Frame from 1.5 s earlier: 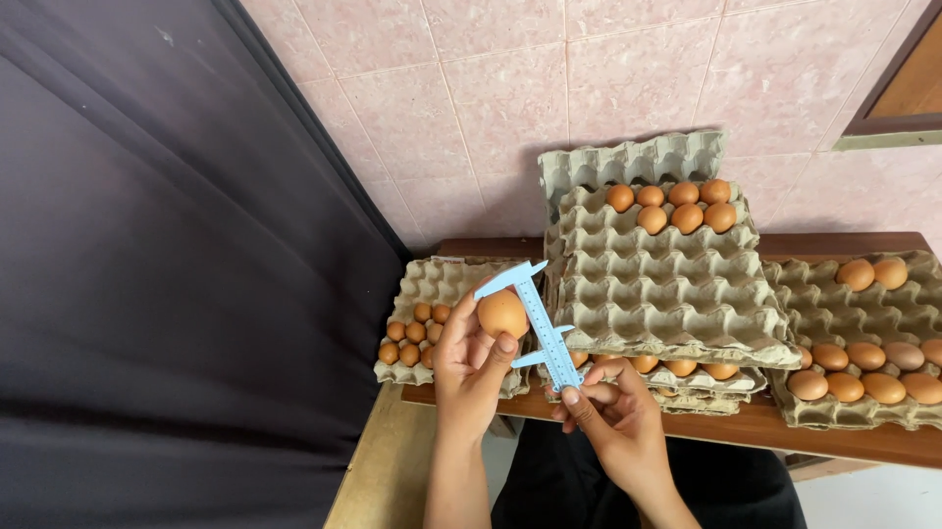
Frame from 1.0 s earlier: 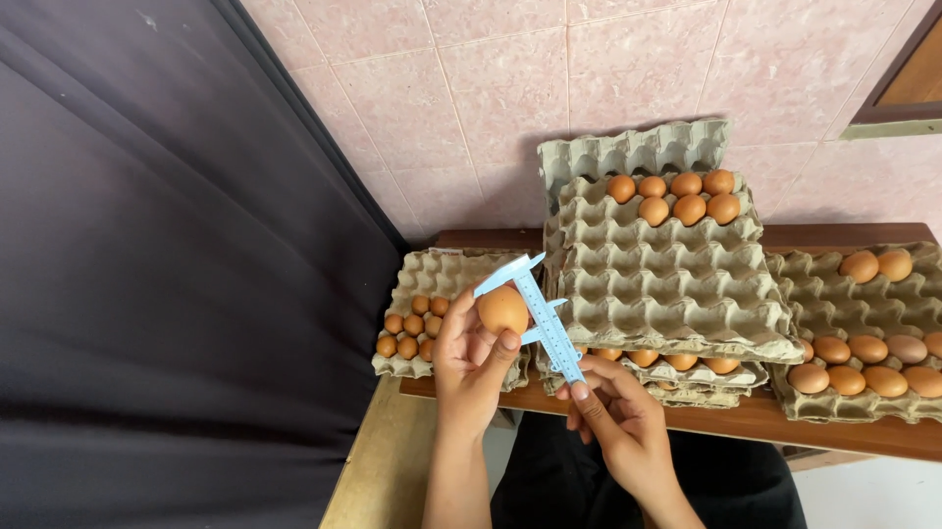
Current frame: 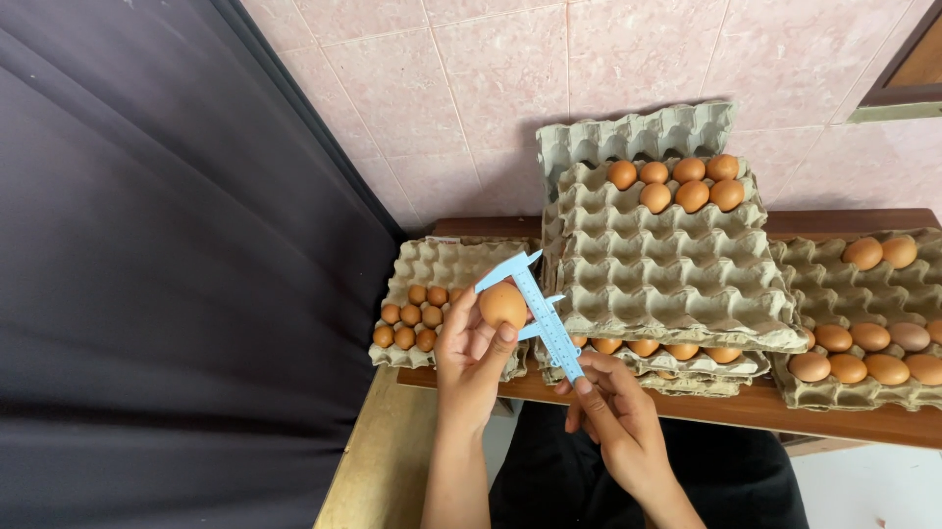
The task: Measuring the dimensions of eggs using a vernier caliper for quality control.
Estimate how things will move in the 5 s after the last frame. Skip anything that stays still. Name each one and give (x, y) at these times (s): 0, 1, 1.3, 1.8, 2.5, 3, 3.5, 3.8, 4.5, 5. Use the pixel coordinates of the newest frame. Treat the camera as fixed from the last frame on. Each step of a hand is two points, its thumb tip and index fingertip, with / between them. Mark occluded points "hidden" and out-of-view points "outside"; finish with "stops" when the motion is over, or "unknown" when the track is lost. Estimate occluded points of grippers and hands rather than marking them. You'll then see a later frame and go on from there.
brown egg: (503, 306) (499, 320) (496, 318) (492, 320) (493, 324) (487, 326) (487, 328) stops
light blue vernier caliper: (546, 319) (543, 331) (541, 332) (537, 333) stops
left hand: (510, 332)/(483, 283) (497, 345)/(475, 298) (491, 344)/(470, 299) (489, 345)/(469, 299) (482, 339)/(471, 303) (489, 344)/(467, 303) (496, 346)/(469, 303) (496, 346)/(473, 299) (491, 346)/(475, 299) (488, 340)/(479, 296)
right hand: (582, 386)/(570, 361) (573, 403)/(567, 378) (571, 403)/(566, 378) (566, 403)/(563, 378) (565, 401)/(562, 377) (564, 403)/(557, 380) (564, 406)/(557, 384) (565, 405)/(558, 383) stops

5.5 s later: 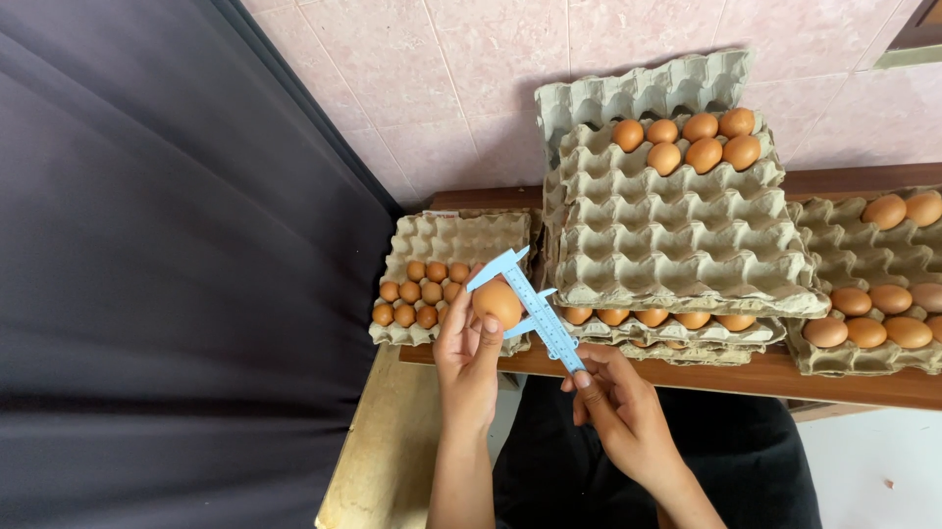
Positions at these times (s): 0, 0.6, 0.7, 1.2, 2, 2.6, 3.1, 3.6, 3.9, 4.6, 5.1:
brown egg: (496, 303) (497, 304) (497, 304) (494, 305) (493, 305) (491, 306) (492, 307) (473, 302) (491, 305) (494, 311) (492, 315)
light blue vernier caliper: (539, 312) (539, 311) (539, 311) (537, 312) (536, 311) (534, 314) (533, 315) (585, 285) (573, 293) (538, 315) (538, 322)
left hand: (493, 317)/(479, 270) (493, 316)/(479, 270) (492, 317)/(479, 271) (491, 317)/(478, 272) (489, 316)/(475, 272) (487, 318)/(476, 273) (488, 320)/(475, 274) (469, 314)/(461, 280) (500, 317)/(479, 279) (513, 332)/(482, 284) (512, 335)/(482, 286)
right hand: (580, 379)/(570, 357) (579, 380)/(571, 357) (579, 379)/(571, 358) (578, 381)/(570, 358) (575, 378)/(567, 357) (575, 381)/(567, 359) (575, 381)/(567, 361) (610, 360)/(606, 341) (599, 364)/(602, 345) (580, 379)/(578, 360) (582, 385)/(570, 352)

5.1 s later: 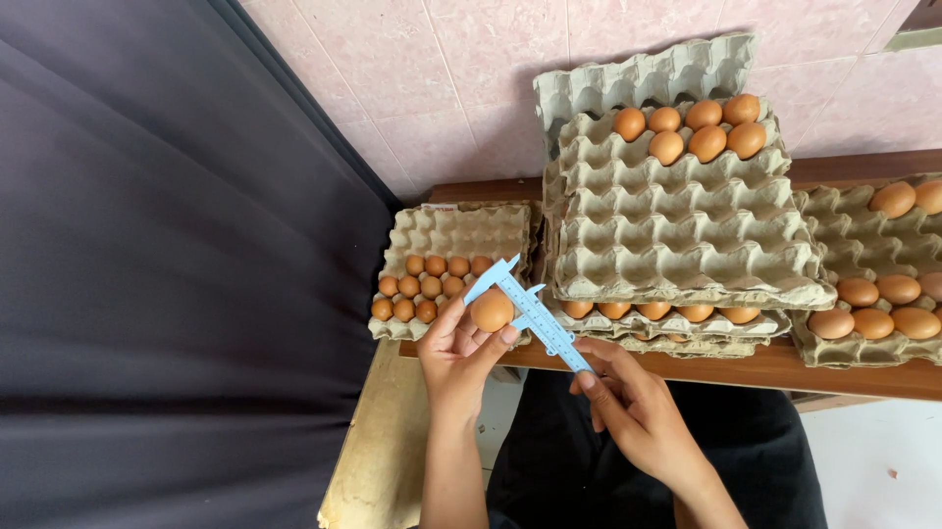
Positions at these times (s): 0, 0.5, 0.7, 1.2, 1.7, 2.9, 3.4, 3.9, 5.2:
brown egg: (492, 310) (506, 331) (522, 339) (528, 351) (520, 362) (536, 363) (548, 362) (552, 364) (557, 368)
light blue vernier caliper: (539, 316) (558, 320) (577, 320) (584, 313) (571, 320) (587, 322) (599, 321) (602, 324) (606, 326)
left hand: (512, 330)/(482, 280) (531, 356)/(505, 300) (547, 372)/(520, 308) (559, 389)/(527, 340) (549, 399)/(523, 347) (565, 397)/(538, 352) (577, 399)/(549, 344) (579, 402)/(552, 346) (583, 405)/(556, 346)
right hand: (583, 380)/(572, 347) (631, 364)/(602, 333) (662, 353)/(623, 324) (686, 327)/(625, 301) (679, 326)/(616, 307) (690, 334)/(632, 309) (704, 331)/(644, 311) (707, 335)/(647, 313) (710, 338)/(651, 315)

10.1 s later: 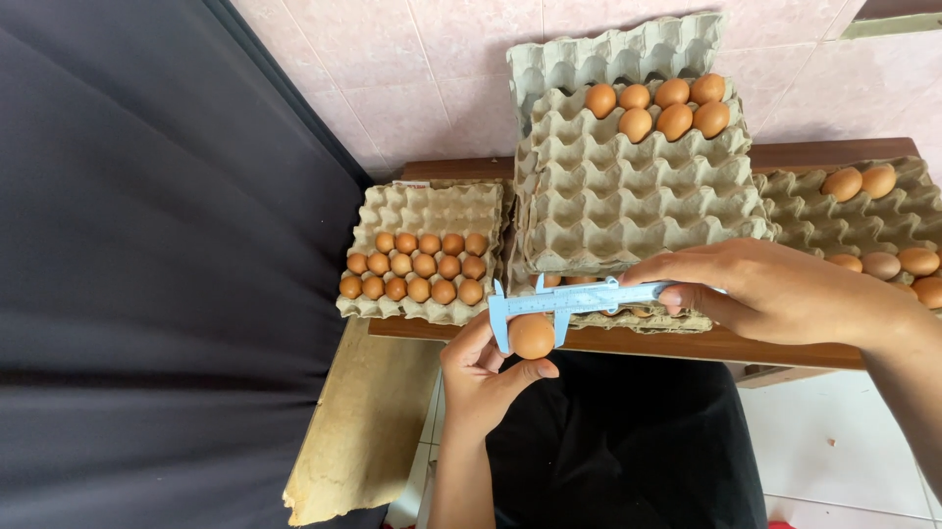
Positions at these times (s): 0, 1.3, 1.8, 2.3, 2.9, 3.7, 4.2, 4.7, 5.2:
left hand: (555, 368)/(530, 309) (559, 369)/(533, 308) (559, 370)/(535, 310) (560, 367)/(535, 308) (545, 341)/(537, 302) (548, 350)/(531, 302) stops

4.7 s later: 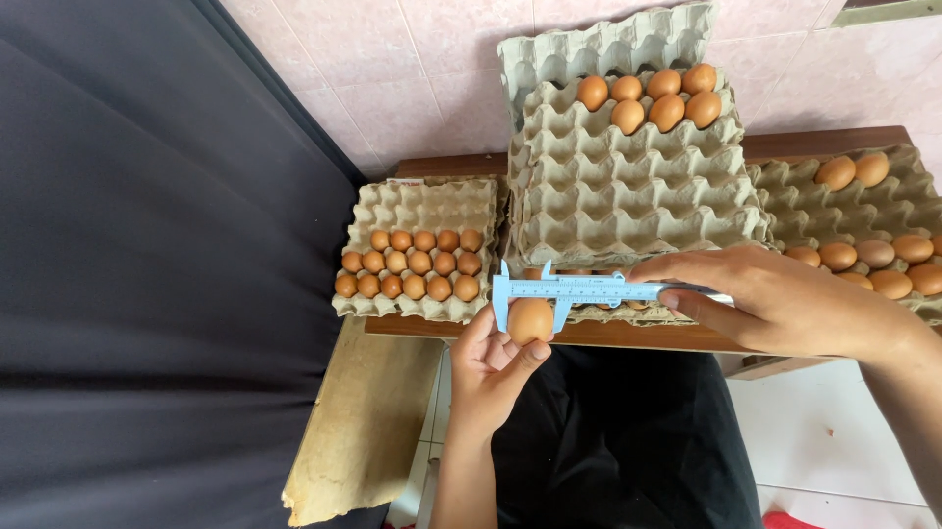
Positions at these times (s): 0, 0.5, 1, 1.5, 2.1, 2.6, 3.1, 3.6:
light blue vernier caliper: (583, 289) (583, 289) (584, 290) (581, 290) (577, 286) (578, 286) (606, 255) (581, 301)
left hand: (546, 346)/(528, 299) (547, 344)/(528, 298) (549, 342)/(530, 299) (543, 345)/(526, 323) (534, 334)/(525, 304) (534, 333)/(519, 324) (515, 323)/(517, 282) (489, 309)/(532, 299)
right hand: (670, 307)/(623, 286) (668, 305)/(622, 285) (669, 305)/(624, 282) (665, 308)/(619, 283) (660, 307)/(616, 280) (689, 295)/(625, 281) (706, 289)/(656, 255) (685, 315)/(627, 295)

